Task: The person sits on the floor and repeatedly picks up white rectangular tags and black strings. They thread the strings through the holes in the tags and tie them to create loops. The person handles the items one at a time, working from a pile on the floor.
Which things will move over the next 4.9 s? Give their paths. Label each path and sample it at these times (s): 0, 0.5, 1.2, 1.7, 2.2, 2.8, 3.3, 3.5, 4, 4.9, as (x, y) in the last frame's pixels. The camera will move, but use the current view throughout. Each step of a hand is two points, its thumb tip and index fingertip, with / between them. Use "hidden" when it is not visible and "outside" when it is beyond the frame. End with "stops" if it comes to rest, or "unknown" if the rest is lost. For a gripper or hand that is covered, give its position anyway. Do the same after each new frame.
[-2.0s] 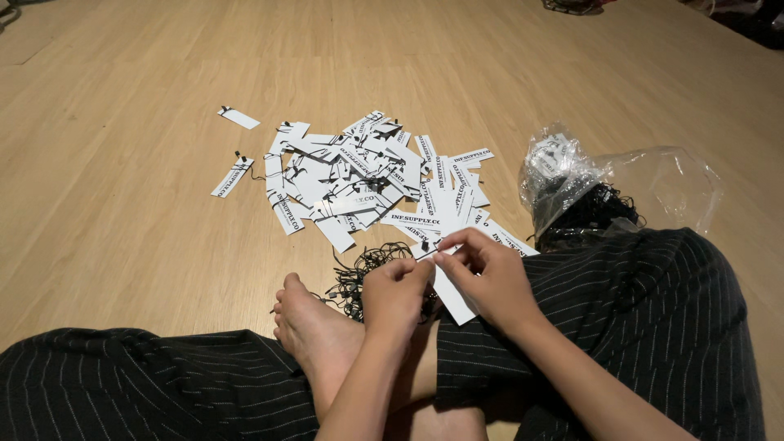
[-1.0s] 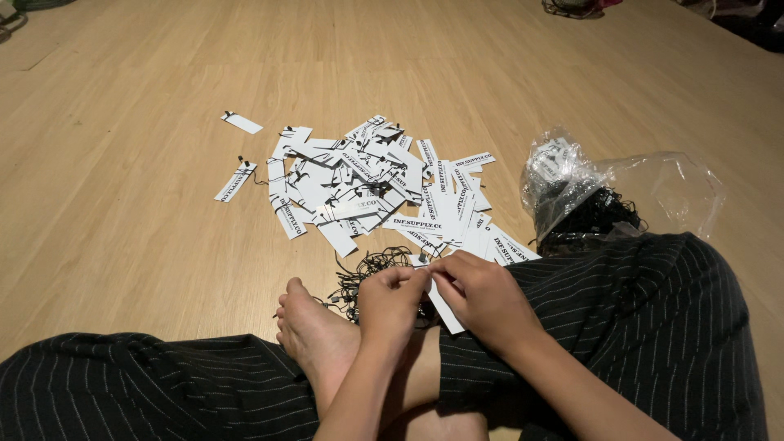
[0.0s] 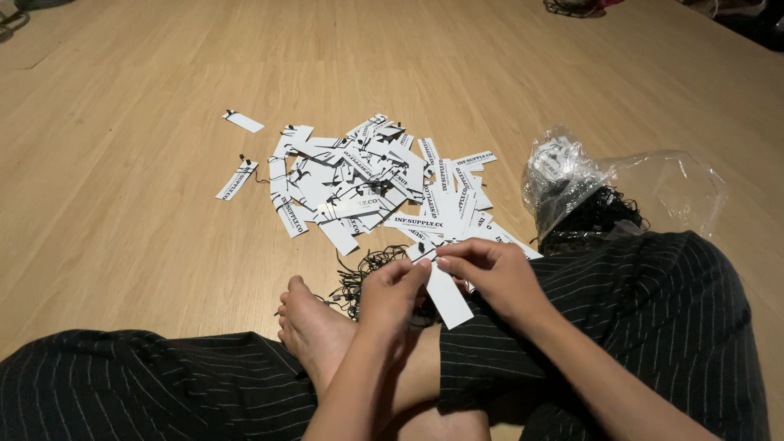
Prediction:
white rectangular tag: (441, 287) (448, 279) (453, 269) (445, 266) (447, 269) (463, 259) (456, 262) (453, 262) (445, 265) (452, 255)
black string with clasp: (425, 252) (438, 244) hidden hidden hidden hidden hidden hidden (443, 256) (451, 256)
left hand: (433, 265)/(434, 270) (446, 259)/(439, 251) (449, 266)/(459, 263) (444, 271)/(454, 259) (440, 270)/(449, 256) (454, 261)/(453, 258) (444, 267)/(448, 262) (442, 263)/(450, 256) (433, 253)/(436, 253) (435, 254)/(430, 257)
right hand: (442, 265)/(439, 253) (445, 257)/(449, 241) (450, 255)/(447, 254) (447, 266)/(443, 261) (450, 259)/(447, 257) (458, 252)/(455, 258) (451, 257)/(448, 262) (451, 256)/(449, 261) (447, 251)/(447, 258) (458, 247)/(459, 254)

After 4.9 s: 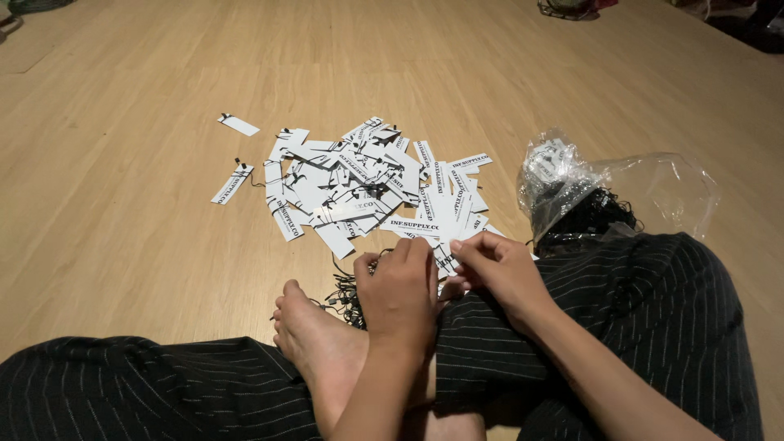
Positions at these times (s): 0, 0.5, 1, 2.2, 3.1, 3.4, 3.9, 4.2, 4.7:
white rectangular tag: (446, 258) (423, 180) (342, 215) stops
black string with clasp: (445, 260) (425, 177) hidden hidden hidden hidden hidden hidden hidden
black string with clasp: hidden hidden hidden (425, 253) (369, 251) (443, 232) (492, 262) (495, 253) (483, 241)
left hand: (428, 258)/(424, 261) (395, 265)/(387, 262) (406, 295)/(410, 298) (433, 265)/(422, 278) (303, 254)/(317, 243) (381, 248)/(387, 251) (446, 271)/(440, 270) (435, 276)/(431, 273) (411, 228)/(414, 232)
right hand: (451, 250)/(453, 257) (429, 184)/(441, 165) (415, 293)/(419, 267) (432, 249)/(430, 246) (439, 246)/(434, 245) (504, 223)/(508, 207) (524, 216)/(509, 212) (508, 221)/(495, 216) (501, 230)/(500, 221)

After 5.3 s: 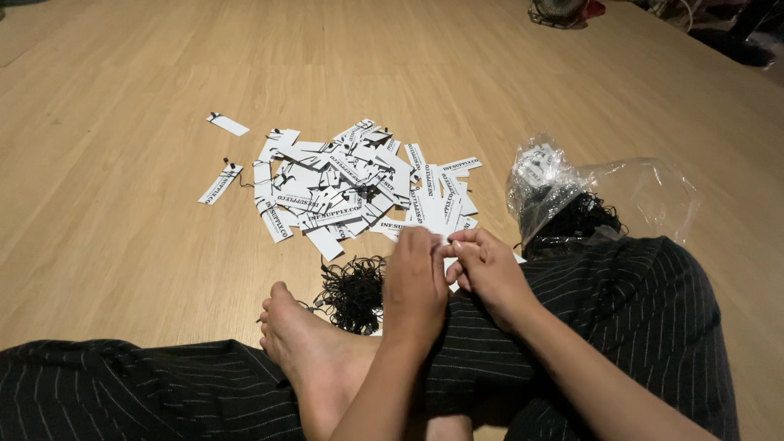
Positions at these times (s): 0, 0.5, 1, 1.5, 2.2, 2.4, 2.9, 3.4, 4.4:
white rectangular tag: (435, 241) (438, 249) (430, 237) (448, 252) (441, 258) (443, 258) (454, 240) (452, 244) (446, 250)
black string with clasp: (450, 244) (465, 244) (449, 247) (458, 246) (450, 245) (450, 244) (461, 249) (463, 252) (462, 257)
left hand: (441, 244)/(438, 242) (433, 258)/(407, 256) (427, 253)/(429, 236) (447, 263)/(449, 244) (449, 261)/(457, 247) (444, 259)/(455, 244) (446, 248)/(463, 213) (447, 247)/(462, 229) (466, 211)/(461, 225)
right hand: (454, 242)/(449, 238) (471, 231)/(465, 233) (446, 240)/(444, 240) (462, 239)/(461, 240) (450, 242)/(450, 242) (446, 242)/(445, 241) (463, 237)/(448, 242) (461, 230)/(456, 239) (497, 220)/(485, 220)

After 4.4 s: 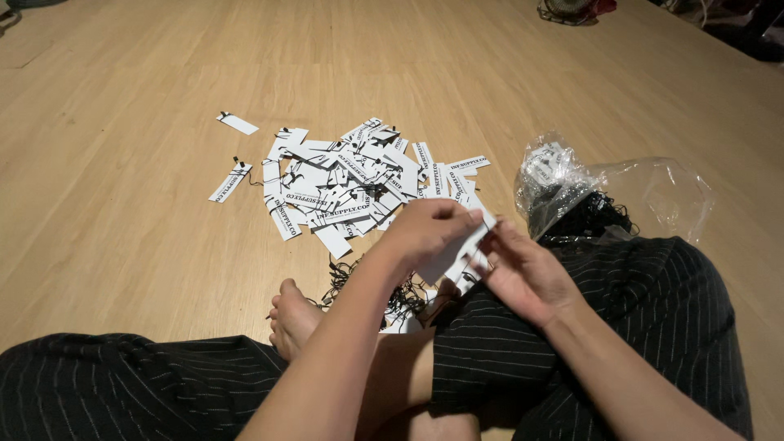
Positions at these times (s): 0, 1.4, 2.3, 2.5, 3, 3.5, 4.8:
white rectangular tag: (456, 249) (456, 227) (435, 274) (443, 265) (462, 244) (427, 282) hidden
black string with clasp: (472, 256) (458, 227) (436, 245) (449, 249) (439, 243) (431, 257) hidden
left hand: (476, 209)/(470, 223) (453, 201)/(452, 210) (414, 227)/(416, 240) (428, 220)/(431, 229) (428, 224)/(433, 231) (419, 256)/(411, 244) (438, 285)/(441, 280)
right hand: (507, 218)/(495, 218) (461, 233)/(452, 230) (449, 245)/(448, 244) (449, 258)/(449, 258) (454, 253)/(473, 252) (442, 253)/(450, 255) (441, 265)/(441, 273)

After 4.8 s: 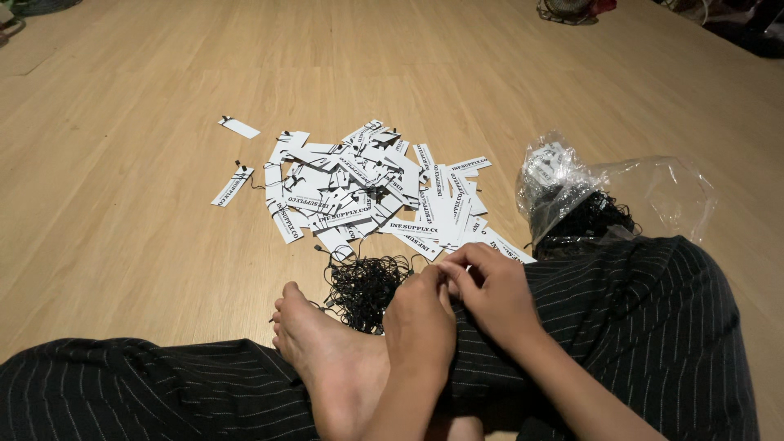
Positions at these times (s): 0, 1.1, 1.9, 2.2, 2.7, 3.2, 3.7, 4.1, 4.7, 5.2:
white rectangular tag: hidden (440, 263) (439, 279) (438, 289) (440, 291) (458, 254) (401, 193) hidden hidden hidden
black string with clasp: hidden hidden hidden hidden hidden hidden hidden (408, 274) (406, 260) (413, 238)
left hand: (440, 286)/(443, 280) (440, 284)/(452, 270) (431, 271)/(439, 285) (432, 273)/(440, 288) (429, 276)/(441, 283) (432, 263)/(422, 280) (404, 310)/(385, 294) (408, 281)/(403, 287) (408, 260)/(404, 257) (358, 254)/(359, 259)
right hand: (443, 265)/(444, 274) (445, 273)/(440, 273) (433, 279)/(442, 281) (436, 271)/(441, 269) (441, 275)/(440, 277) (438, 257)/(463, 220) (461, 185)/(456, 193) (409, 289)/(403, 254) (414, 255)/(412, 251) (485, 224)/(477, 227)

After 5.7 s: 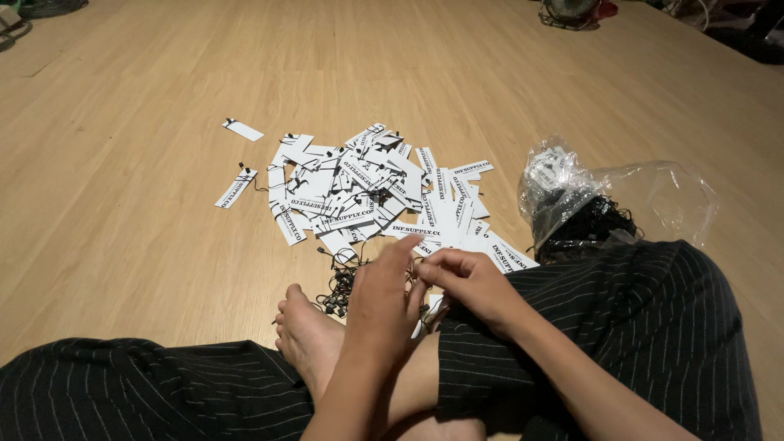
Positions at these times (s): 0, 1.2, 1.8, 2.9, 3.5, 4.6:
black string with clasp: (415, 267) (426, 278) (423, 251) (420, 281) (429, 259) (431, 267)
white rectangular tag: (462, 274) (462, 274) (462, 274) (455, 267) (415, 273) (403, 266)
left hand: (423, 279)/(420, 240) (428, 274)/(419, 292) (380, 253)/(396, 276) (406, 277)/(409, 292) (417, 253)/(415, 253) (397, 263)/(415, 261)
right hand: (413, 271)/(414, 275) (427, 275)/(420, 287) (480, 234)/(469, 226) (465, 285)/(475, 283) (441, 258)/(434, 260) (436, 273)/(428, 263)

